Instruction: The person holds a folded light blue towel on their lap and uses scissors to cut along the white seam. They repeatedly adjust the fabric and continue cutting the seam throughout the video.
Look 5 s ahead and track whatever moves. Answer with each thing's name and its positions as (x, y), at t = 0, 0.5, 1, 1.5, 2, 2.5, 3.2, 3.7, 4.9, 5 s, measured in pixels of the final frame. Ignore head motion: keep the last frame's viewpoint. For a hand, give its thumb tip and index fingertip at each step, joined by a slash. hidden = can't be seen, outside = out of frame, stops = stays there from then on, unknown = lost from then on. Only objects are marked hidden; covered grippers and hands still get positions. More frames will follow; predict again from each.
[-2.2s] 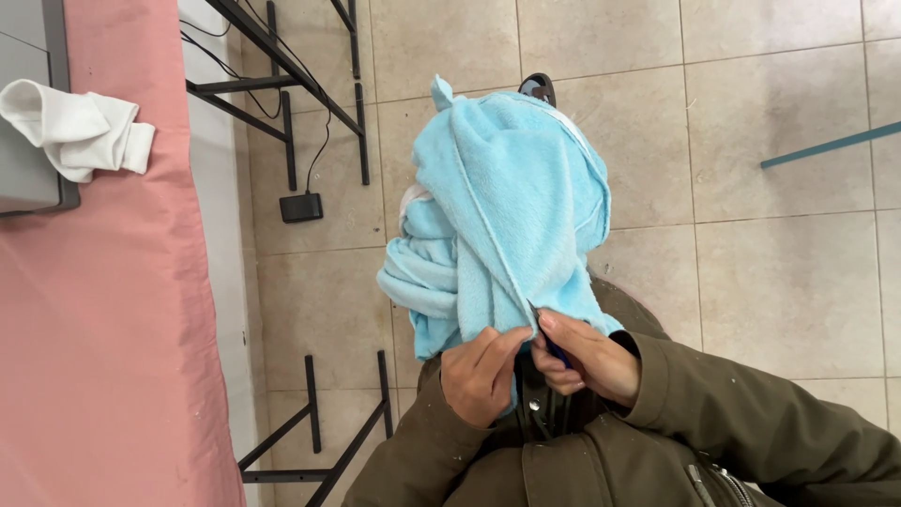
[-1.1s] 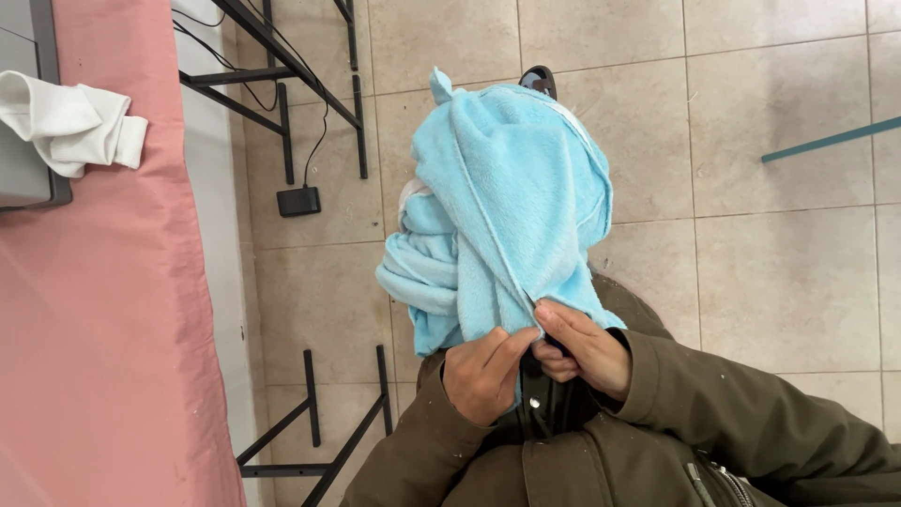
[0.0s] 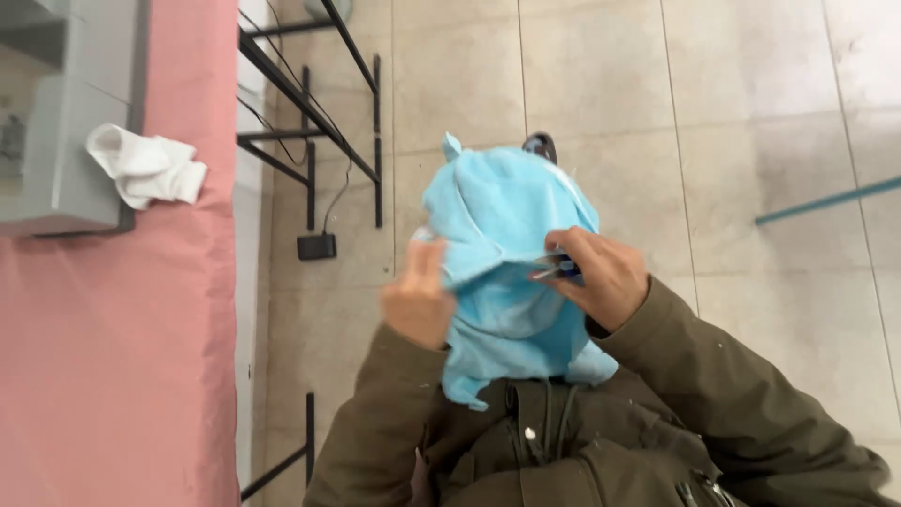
light blue towel: (512, 261) (509, 279) (503, 279) (492, 262) (504, 256) (513, 250) (508, 250) (506, 254) stops
small blue-handled scissors: (559, 266) (612, 368) (544, 226) (544, 300) (545, 378) (541, 366) (541, 360) (533, 355) stops
left hand: (441, 286)/(451, 253) (457, 416)/(468, 397) (446, 218)/(436, 225) (513, 329)/(490, 314) (514, 341)/(503, 322) (518, 344)/(514, 337) (509, 352)/(515, 337) (515, 359)/(514, 361) (509, 366)/(509, 369) (509, 364)/(509, 368)
right hand: (548, 270)/(560, 240) (600, 388)/(601, 358) (520, 228)/(534, 219) (599, 248)/(580, 263) (544, 354)/(532, 382) (541, 345)/(533, 374) (542, 341)/(537, 371) (534, 343)/(525, 373) (528, 332)/(524, 368) (531, 332)/(522, 371)

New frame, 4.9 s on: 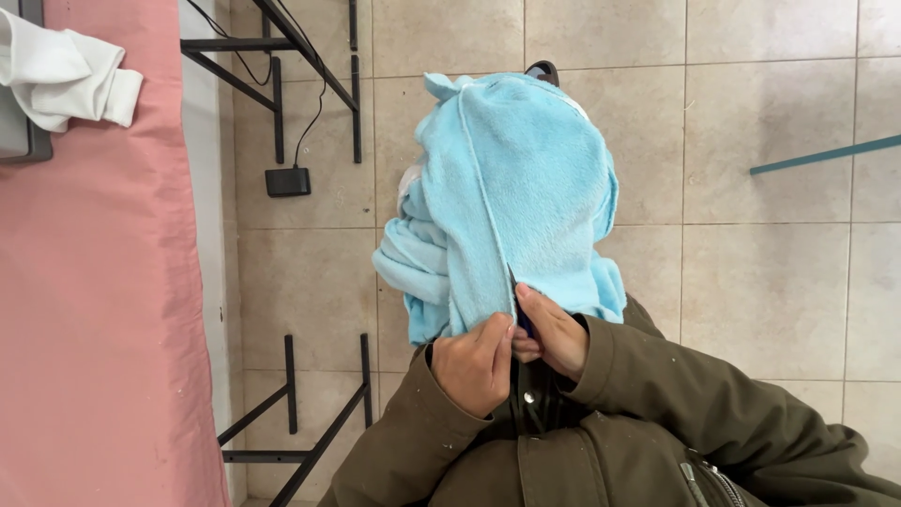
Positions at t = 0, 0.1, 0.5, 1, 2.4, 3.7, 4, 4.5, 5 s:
light blue towel: (507, 207) (507, 207) (503, 206) (506, 209) (497, 213) (486, 215) stops
small blue-handled scissors: (520, 303) (524, 308) (520, 303) (523, 309) (515, 290) stops
left hand: (508, 329)/(507, 332) (509, 328)/(508, 331) (509, 332)/(509, 331) (505, 337)/(502, 341) (516, 352)/(516, 348) (513, 367)/(511, 368) (514, 372)/(511, 370) (516, 380)/(521, 367) (517, 376)/(518, 363)
right hand: (524, 289)/(517, 328) (527, 290)/(516, 331) (524, 289)/(520, 329) (524, 292)/(513, 330) (516, 267)/(499, 303) (514, 263)/(502, 301) (513, 261)/(508, 302) (512, 256)/(496, 298) (517, 263)/(479, 277)

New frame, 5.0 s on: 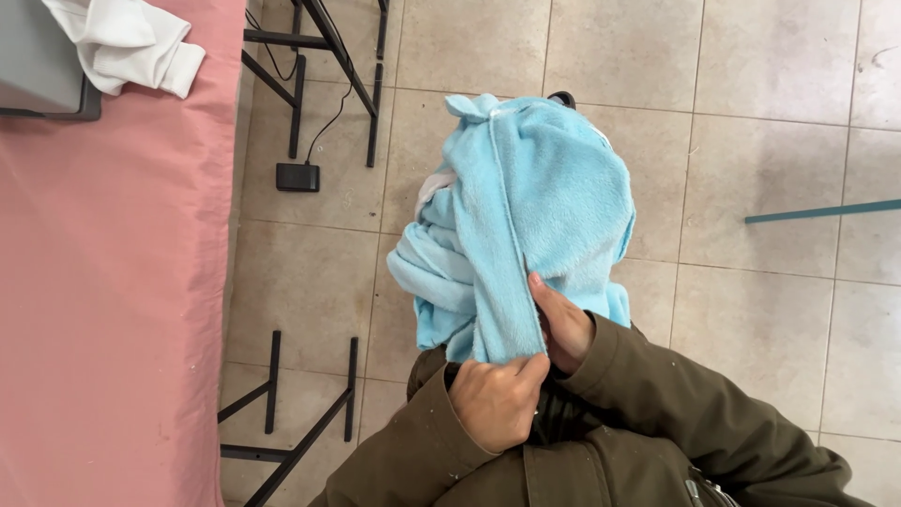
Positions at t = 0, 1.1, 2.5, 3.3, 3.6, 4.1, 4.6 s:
light blue towel: (518, 227) (520, 240) (528, 226) (553, 225) stops
small blue-handled scissors: (536, 300) (546, 274) (649, 343) (557, 349) (552, 343) (549, 339) (545, 337)
left hand: (534, 384)/(536, 372) (447, 348)/(437, 341) (484, 358)/(494, 320) (543, 327)/(541, 319) (543, 334)/(544, 325) (544, 337)/(541, 332) (543, 346)/(542, 344)
right hand: (539, 276)/(496, 287) (523, 304)/(553, 258) (621, 356)/(620, 320) (561, 335)/(542, 356) (558, 329)/(543, 353) (555, 330)/(547, 356) (550, 321)/(538, 352)

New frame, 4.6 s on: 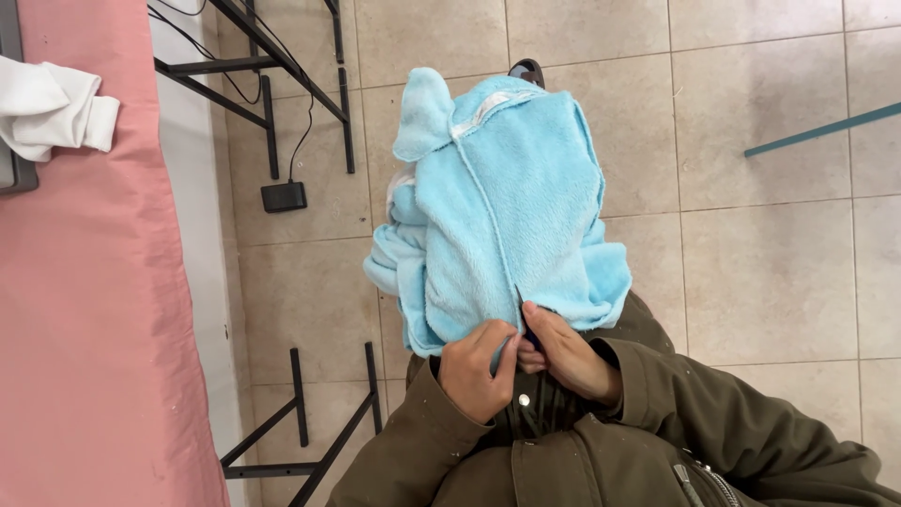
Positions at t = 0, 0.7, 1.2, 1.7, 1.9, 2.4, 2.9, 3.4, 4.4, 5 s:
small blue-handled scissors: (528, 323) (530, 322) (521, 305) (517, 302) (516, 302) (515, 294) (515, 297) (525, 260) (554, 334) (518, 309)
left hand: (514, 337)/(513, 336) (511, 341)/(506, 340) (513, 346)/(509, 350) (510, 349)/(509, 351) (509, 350)/(510, 351) (510, 353)/(506, 355) (498, 346)/(499, 348) (509, 281)/(477, 233) (521, 279)/(495, 259) (496, 289)/(493, 283)
right hand: (531, 306)/(523, 339) (538, 310)/(528, 341) (524, 288)/(517, 324) (519, 284)/(511, 319) (520, 283)/(509, 319) (519, 275)/(510, 314) (522, 274)/(518, 319) (530, 271)/(530, 248) (548, 315)/(536, 333) (517, 291)/(509, 319)

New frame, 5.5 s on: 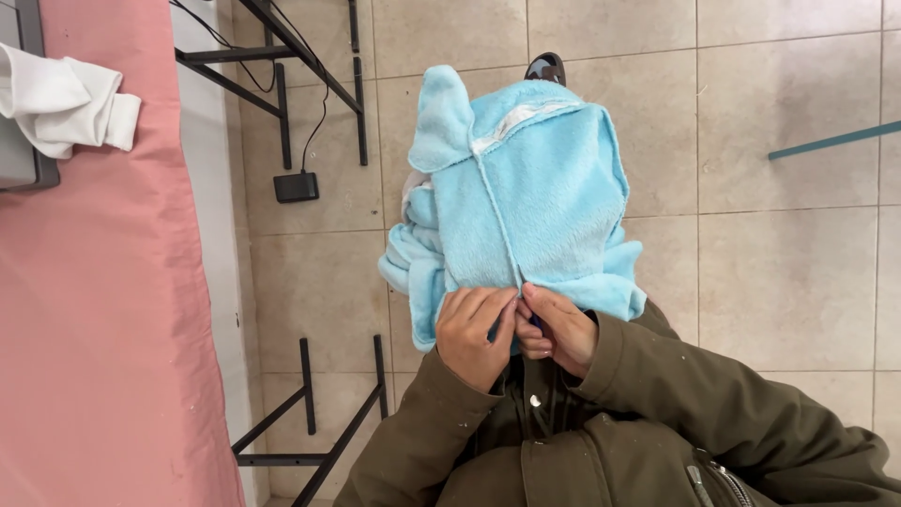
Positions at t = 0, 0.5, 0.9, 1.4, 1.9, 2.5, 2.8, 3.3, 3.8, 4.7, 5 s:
light blue towel: (517, 207) (517, 209) (513, 211) (511, 212) (510, 215) (510, 217) (507, 216) (505, 218) (514, 236) (512, 238) (505, 222)
small blue-handled scissors: (529, 303) (529, 300) (523, 296) (520, 291) (519, 288) (516, 284) (516, 282) (540, 245) (652, 325) (622, 198) (575, 281)
left hand: (512, 299)/(510, 291) (503, 310)/(503, 301) (501, 315)/(505, 304) (501, 325)/(504, 316) (503, 335)/(510, 322) (502, 345)/(508, 334) (501, 344)/(508, 336) (438, 290)/(440, 282) (453, 350)/(448, 339) (422, 219)/(395, 200) (540, 312)/(529, 300)
right hand: (534, 286)/(528, 316) (531, 281)/(527, 312) (522, 277)/(518, 306) (523, 271)/(518, 302) (520, 266)/(524, 309) (517, 261)/(519, 310) (515, 261)/(524, 308) (524, 277)/(547, 230) (650, 289)/(633, 289) (621, 198)/(609, 180) (553, 311)/(564, 270)

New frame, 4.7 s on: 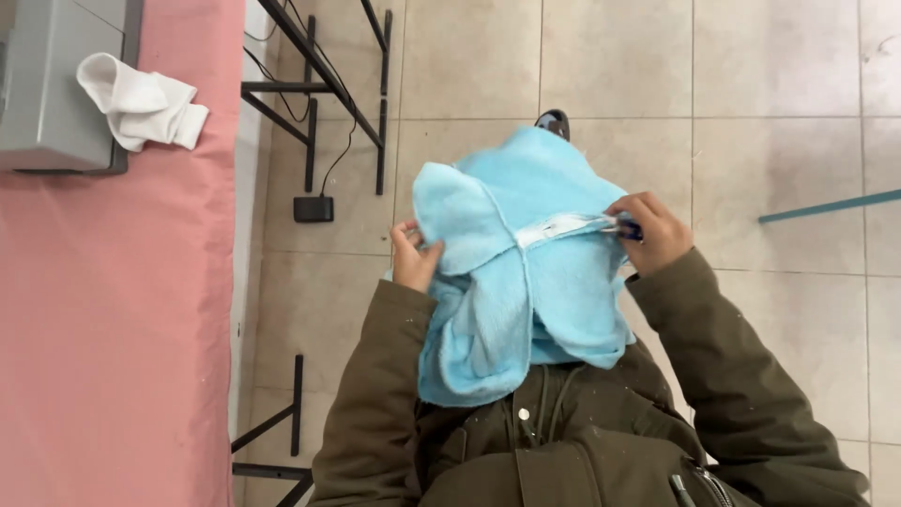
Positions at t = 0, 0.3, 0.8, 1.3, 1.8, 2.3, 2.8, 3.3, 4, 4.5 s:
light blue towel: (521, 261) (516, 241) (529, 244) (525, 239) (520, 241) (517, 243) (517, 246) (517, 245) (516, 250) (514, 253)
small blue-handled scissors: (624, 228) (578, 300) (576, 346) (540, 355) (538, 342) (539, 342) (539, 338) (539, 346) (538, 341) (535, 335)
left hand: (438, 239)/(414, 221) (544, 325)/(535, 311) (522, 322)/(518, 311) (522, 328)/(518, 320) (517, 342)/(524, 321) (511, 345)/(523, 323) (519, 359)/(528, 344) (509, 354)/(519, 347) (514, 365)/(522, 351) (514, 370)/(525, 358)
right hand: (623, 228)/(612, 210) (556, 328)/(568, 290) (568, 357)/(557, 357) (541, 330)/(533, 362) (545, 324)/(535, 359) (545, 321)/(537, 358) (541, 322)/(538, 362) (547, 327)/(538, 364) (542, 322)/(534, 363) (540, 323)/(539, 358)

